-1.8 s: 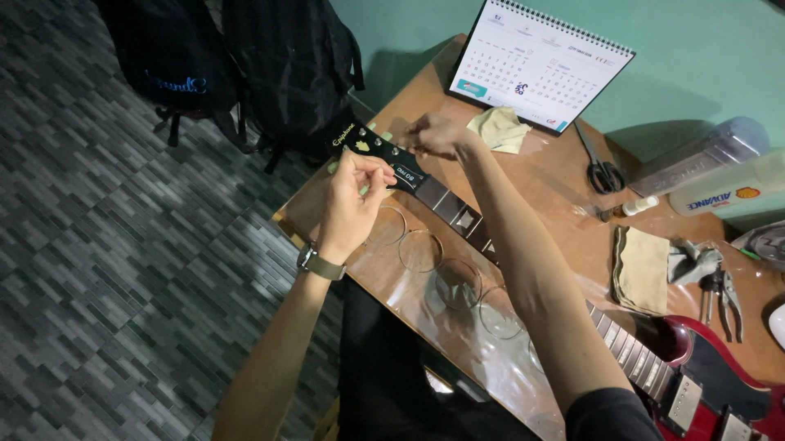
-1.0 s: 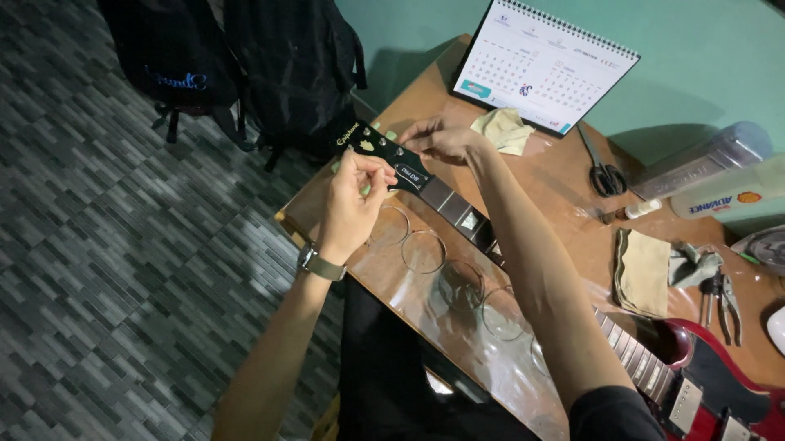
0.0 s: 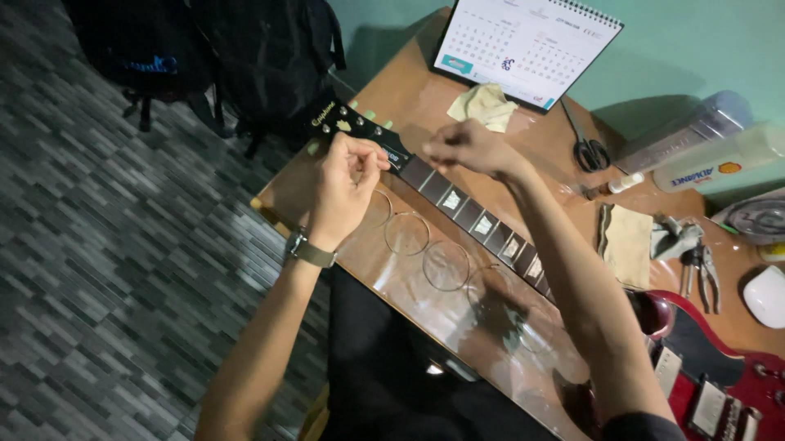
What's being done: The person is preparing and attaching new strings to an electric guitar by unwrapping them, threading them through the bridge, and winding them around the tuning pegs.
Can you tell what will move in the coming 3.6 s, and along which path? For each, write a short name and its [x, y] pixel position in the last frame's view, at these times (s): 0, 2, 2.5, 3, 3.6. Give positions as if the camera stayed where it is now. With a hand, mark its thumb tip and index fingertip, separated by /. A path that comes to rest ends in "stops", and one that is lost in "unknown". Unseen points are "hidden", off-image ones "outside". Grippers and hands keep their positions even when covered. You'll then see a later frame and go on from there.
uncoiled metal guitar string: [460, 196] [500, 239] [526, 247] stops
right hand: [420, 150]/[426, 155] [722, 407]/[734, 393] [727, 408]/[733, 408] [727, 412]/[731, 410] [747, 413]/[720, 403]

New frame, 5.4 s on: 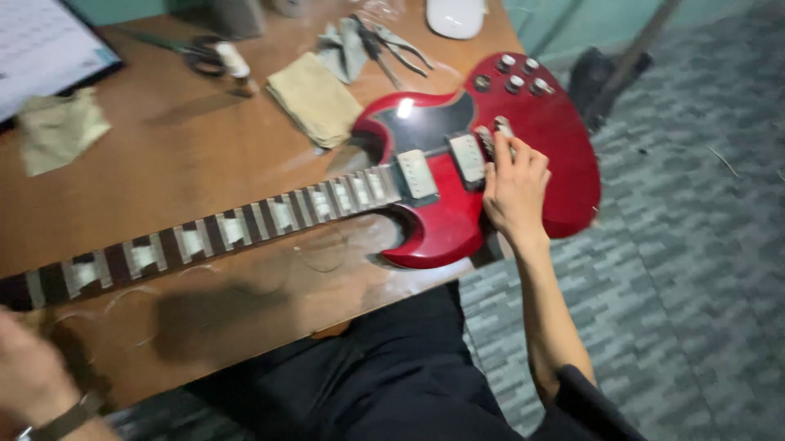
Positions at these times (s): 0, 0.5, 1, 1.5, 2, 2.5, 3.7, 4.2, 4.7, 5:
uncoiled metal guitar string: hidden [141, 224] outside outside outside outside outside outside outside outside
right hand: [489, 169]/[492, 140] [209, 216]/[198, 189] outside outside outside outside outside outside outside outside

